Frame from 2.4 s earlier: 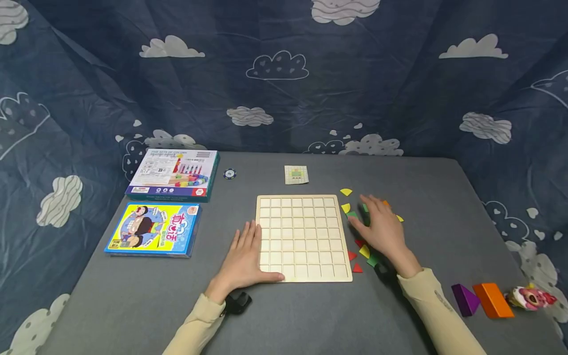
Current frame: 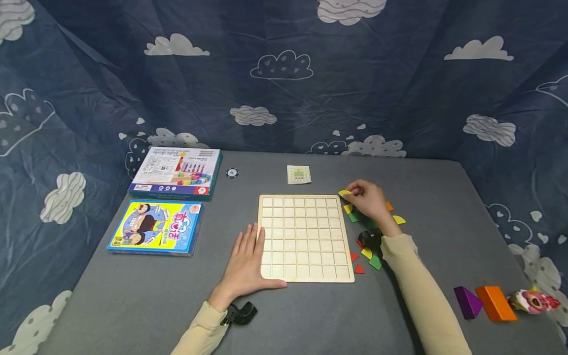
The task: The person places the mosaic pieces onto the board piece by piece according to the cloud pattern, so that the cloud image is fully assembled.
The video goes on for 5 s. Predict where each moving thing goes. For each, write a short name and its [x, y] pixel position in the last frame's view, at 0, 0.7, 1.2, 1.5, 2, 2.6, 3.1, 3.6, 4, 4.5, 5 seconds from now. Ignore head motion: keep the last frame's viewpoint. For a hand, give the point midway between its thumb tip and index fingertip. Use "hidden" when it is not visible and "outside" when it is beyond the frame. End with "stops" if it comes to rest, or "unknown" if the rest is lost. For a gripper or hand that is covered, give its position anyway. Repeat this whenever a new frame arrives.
yellow quarter-circle tile: [345, 193] [306, 203] [291, 210] stops
right hand: [353, 193] [315, 202] [301, 208] [299, 210] [299, 209] [298, 211] [298, 211] [300, 212] [319, 206] [364, 198] [393, 196]

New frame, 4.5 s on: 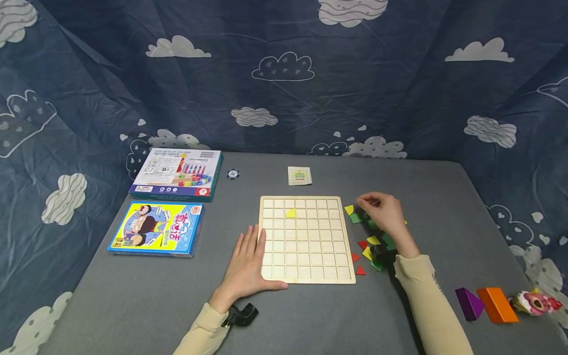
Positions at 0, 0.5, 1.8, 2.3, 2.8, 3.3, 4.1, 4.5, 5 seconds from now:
orange square tile: [388, 207] [388, 207] [387, 205] [381, 203] [342, 205] [309, 210] [300, 211] stops
right hand: [365, 199] [394, 197] [394, 205] [389, 205] [350, 207] [318, 210] [309, 210] stops

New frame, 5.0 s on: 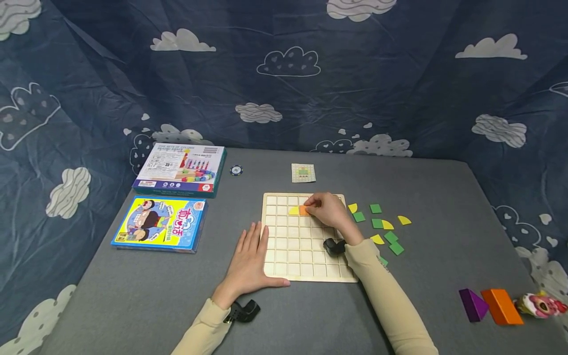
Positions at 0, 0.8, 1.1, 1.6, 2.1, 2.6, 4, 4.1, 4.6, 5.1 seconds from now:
yellow quarter-circle tile: [387, 225] [387, 225] [387, 225] [387, 225] [387, 224] [387, 224] [390, 224] [389, 224] [367, 219] [335, 213]
right hand: [313, 207] [314, 209] [318, 208] [355, 204] [383, 215] [392, 222] [394, 225] [393, 224] [373, 221] [343, 214]

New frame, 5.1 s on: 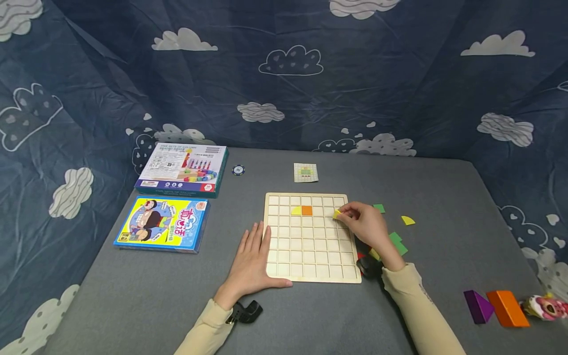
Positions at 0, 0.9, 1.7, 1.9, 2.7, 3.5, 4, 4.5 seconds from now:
yellow quarter-circle tile: [337, 213] [319, 210] stops
right hand: [346, 214] [328, 208] [327, 208] [327, 209] [329, 212] [364, 203] [400, 208] [413, 215]

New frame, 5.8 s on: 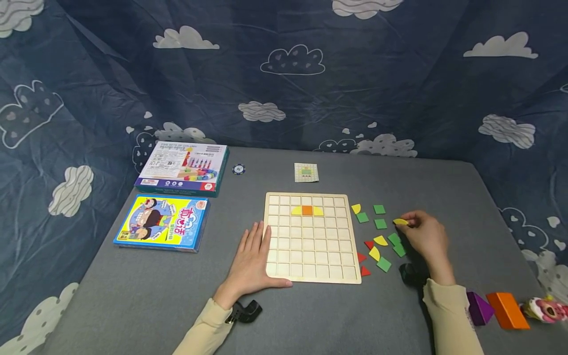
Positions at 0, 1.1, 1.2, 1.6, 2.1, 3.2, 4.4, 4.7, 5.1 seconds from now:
yellow quarter-circle tile: [401, 222] [306, 219] [301, 220] [290, 220] [286, 221] stops
right hand: [408, 220] [315, 218] [311, 218] [300, 219] [297, 219] [295, 218] [308, 219] [329, 219] [366, 215]

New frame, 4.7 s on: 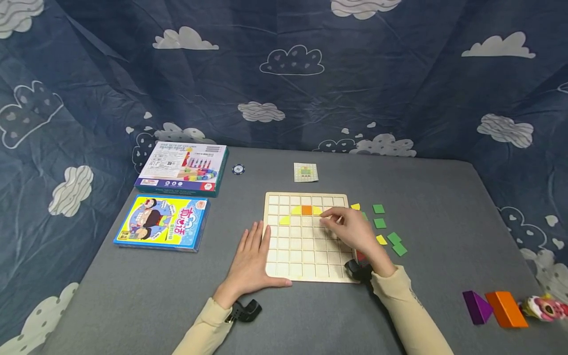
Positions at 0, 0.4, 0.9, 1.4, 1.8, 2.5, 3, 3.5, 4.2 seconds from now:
green square tile: [364, 216] [363, 216] [361, 217] [362, 218] [362, 221] [363, 224] [362, 224] [361, 222] [324, 221]
right hand: [329, 218] [365, 214] [371, 217] [369, 217] [371, 221] [372, 223] [371, 224] [370, 222] [334, 218]

